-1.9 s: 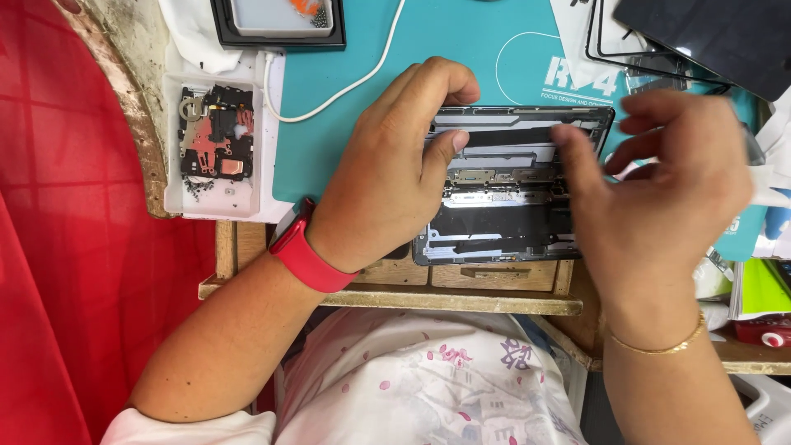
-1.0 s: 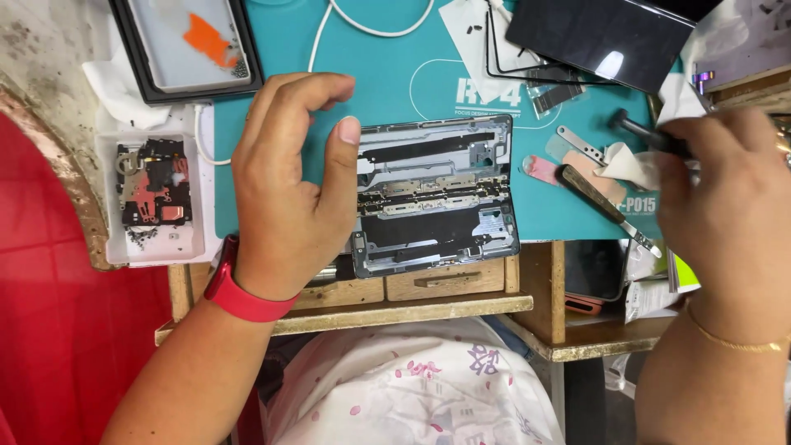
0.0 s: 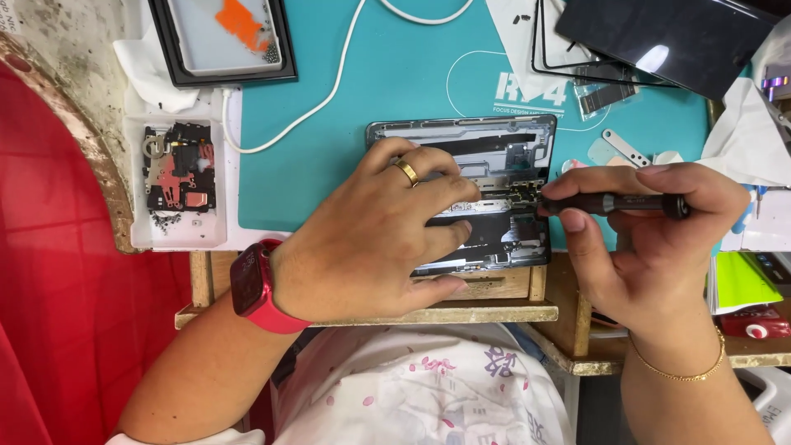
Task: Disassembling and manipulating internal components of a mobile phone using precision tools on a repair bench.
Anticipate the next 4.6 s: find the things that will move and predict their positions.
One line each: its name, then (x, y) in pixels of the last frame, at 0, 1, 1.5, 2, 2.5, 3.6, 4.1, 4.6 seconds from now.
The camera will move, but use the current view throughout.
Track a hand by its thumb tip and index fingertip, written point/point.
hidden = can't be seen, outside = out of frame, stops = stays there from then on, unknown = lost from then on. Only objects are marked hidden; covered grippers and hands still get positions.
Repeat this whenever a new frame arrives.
opened foldable phone chassis: (460, 195) (468, 193) (468, 193) (474, 191) stops
black precision screwdriver: (612, 204) (577, 202) (594, 202) (606, 181) (599, 189) (589, 199) (557, 200) (533, 198)
left hand: (465, 293)/(458, 238) (468, 287)/(445, 166) (435, 273)/(413, 201) (443, 257)/(433, 212) (448, 280)/(427, 226) (294, 186)/(324, 160) (285, 198)/(321, 150) (424, 281)/(391, 194)
right hand: (576, 213)/(646, 195) (533, 213)/(600, 197) (556, 217)/(629, 194) (568, 199)/(638, 169) (567, 208)/(633, 177) (555, 210)/(632, 190) (528, 209)/(590, 198) (506, 209)/(554, 207)

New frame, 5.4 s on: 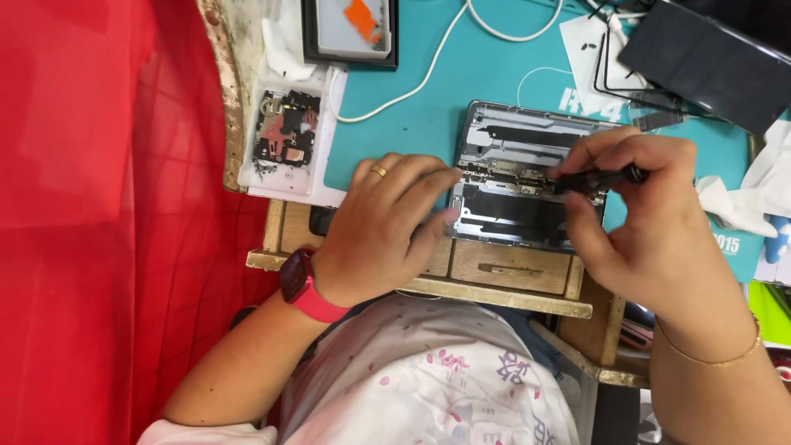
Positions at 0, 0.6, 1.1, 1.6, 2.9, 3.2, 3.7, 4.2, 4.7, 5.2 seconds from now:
black precision screwdriver: (596, 180) (603, 186) (622, 178) (597, 179) (562, 188) (570, 177) (579, 178) (587, 175) (576, 172) (555, 177)
left hand: (455, 212)/(458, 179) (486, 167)/(501, 170) (516, 201)/(509, 184) (478, 164)/(475, 170) (476, 166)/(476, 171) (474, 167)/(476, 172) (473, 157)/(479, 173) (500, 176)/(487, 178) (478, 149)/(460, 153) (474, 172)/(456, 170)
right hand: (578, 198)/(615, 171) (580, 198)/(639, 176) (589, 196)/(665, 172) (571, 188)/(628, 167) (542, 198)/(568, 225) (547, 193)/(576, 174) (562, 193)/(604, 171) (561, 193)/(617, 170) (548, 180)/(603, 155) (532, 185)/(580, 168)

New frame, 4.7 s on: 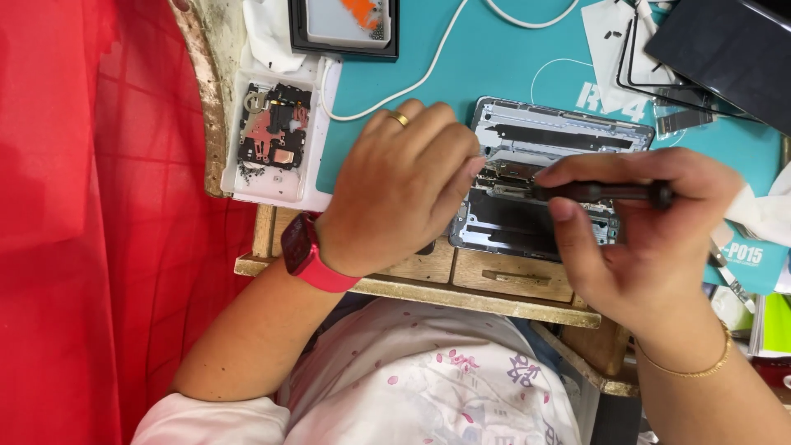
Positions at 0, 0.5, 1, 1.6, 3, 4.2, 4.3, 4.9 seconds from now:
black precision screwdriver: (598, 192) (573, 195) (568, 200) (539, 194) (576, 186) (548, 196) (550, 193) (583, 186)
left hand: (486, 159)/(466, 161) (480, 180)/(461, 177) (480, 181)/(462, 176) (478, 183)/(460, 178) (476, 174)/(477, 181) (464, 176)/(471, 184) (466, 175)/(471, 185) (494, 187)/(481, 186)
right hand: (565, 198)/(631, 175) (546, 201)/(604, 188) (541, 208)/(598, 194) (504, 213)/(539, 223) (551, 201)/(615, 182) (539, 211)/(575, 190) (534, 207)/(579, 186) (561, 197)/(640, 173)

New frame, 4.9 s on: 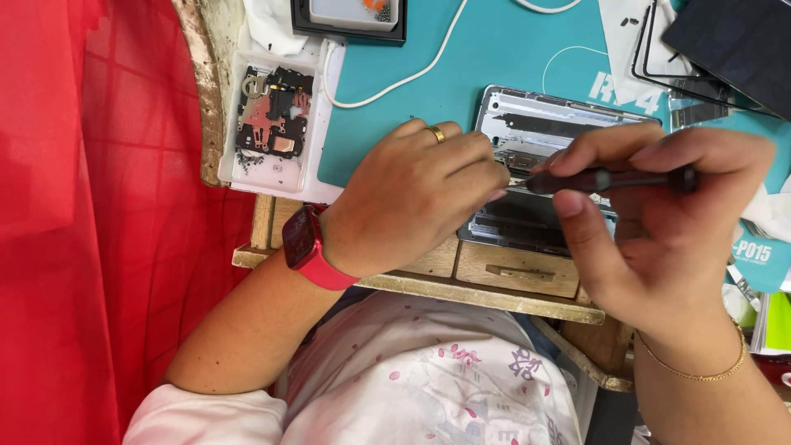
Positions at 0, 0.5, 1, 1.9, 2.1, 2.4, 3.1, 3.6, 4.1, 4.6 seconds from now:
black precision screwdriver: (602, 180) (684, 179) (746, 179) (610, 196) (613, 193) (659, 188) (684, 181) (542, 182) (712, 110) (759, 184)
thin metal hinge cover strip: hidden (551, 188) (551, 188) (551, 188) (555, 187) (561, 189) (559, 190) (439, 173) (371, 155) (371, 156)
left hand: (503, 181)/(490, 179) (346, 125)/(375, 124) (348, 147)/(401, 116) (502, 178)/(531, 173) (503, 179)/(525, 179) (537, 191)/(533, 175) (520, 181)/(523, 189) (391, 171)/(387, 186) (339, 148)/(324, 128) (585, 264)/(595, 202)
right hand: (577, 192)/(665, 168) (699, 178)/(724, 171) (661, 180)/(663, 180) (595, 204)/(606, 193) (597, 200)/(617, 195) (614, 188)/(626, 182) (635, 180)/(641, 177) (518, 185)/(519, 169) (660, 109)/(613, 117) (735, 181)/outside

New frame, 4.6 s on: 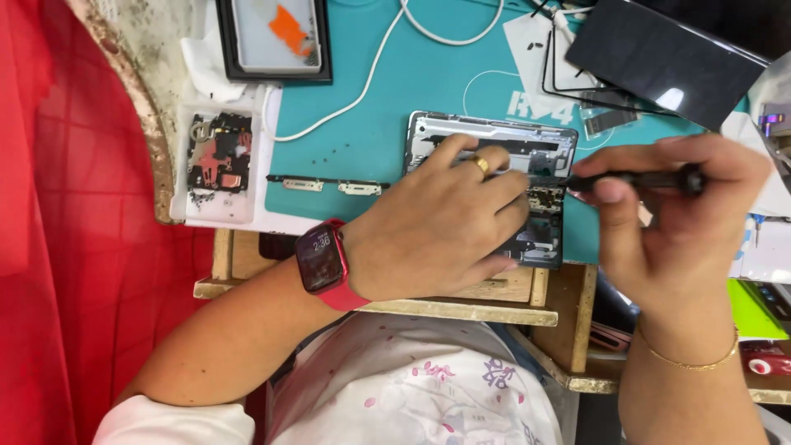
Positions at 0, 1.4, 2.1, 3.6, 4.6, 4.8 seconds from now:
opened foldable phone chassis: (488, 189) (476, 188) (484, 186) (459, 183) (475, 183) (477, 184)
black precision screwdriver: (633, 180) (585, 168) (600, 171) (546, 160) (554, 166) (563, 165)
left hand: (515, 267)/(514, 209) (473, 158)/(483, 158) (479, 183)/(480, 187) (444, 144)/(436, 149) (457, 172)/(447, 191) (471, 185)/(459, 191)
right hand: (615, 180)/(671, 164) (569, 187)/(608, 156) (569, 185)/(636, 164) (515, 181)/(563, 151) (526, 178)/(583, 159) (533, 183)/(593, 155)

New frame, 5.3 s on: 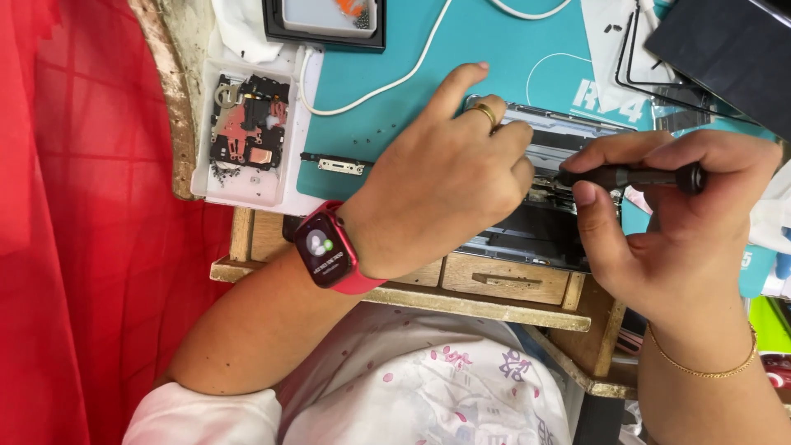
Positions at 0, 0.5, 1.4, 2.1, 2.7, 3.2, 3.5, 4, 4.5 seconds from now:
black precision screwdriver: (628, 177) (617, 185) (611, 184) (623, 179) (653, 174) (649, 173) (638, 177) (653, 177) (602, 172)
left hand: (501, 139)/(488, 177) (503, 145)/(496, 187) (503, 143)/(497, 183) (508, 143)/(499, 171) (450, 79)/(447, 86) (345, 113)/(374, 126) (356, 103)/(385, 116) (462, 151)/(466, 147) (366, 102)/(390, 100)
right hand: (589, 184)/(674, 171) (569, 179)/(640, 177) (567, 184)/(645, 180) (600, 192)/(663, 176) (613, 175)/(698, 170) (609, 179)/(692, 168) (600, 180)/(681, 173) (611, 178)/(696, 176) (574, 176)/(649, 170)

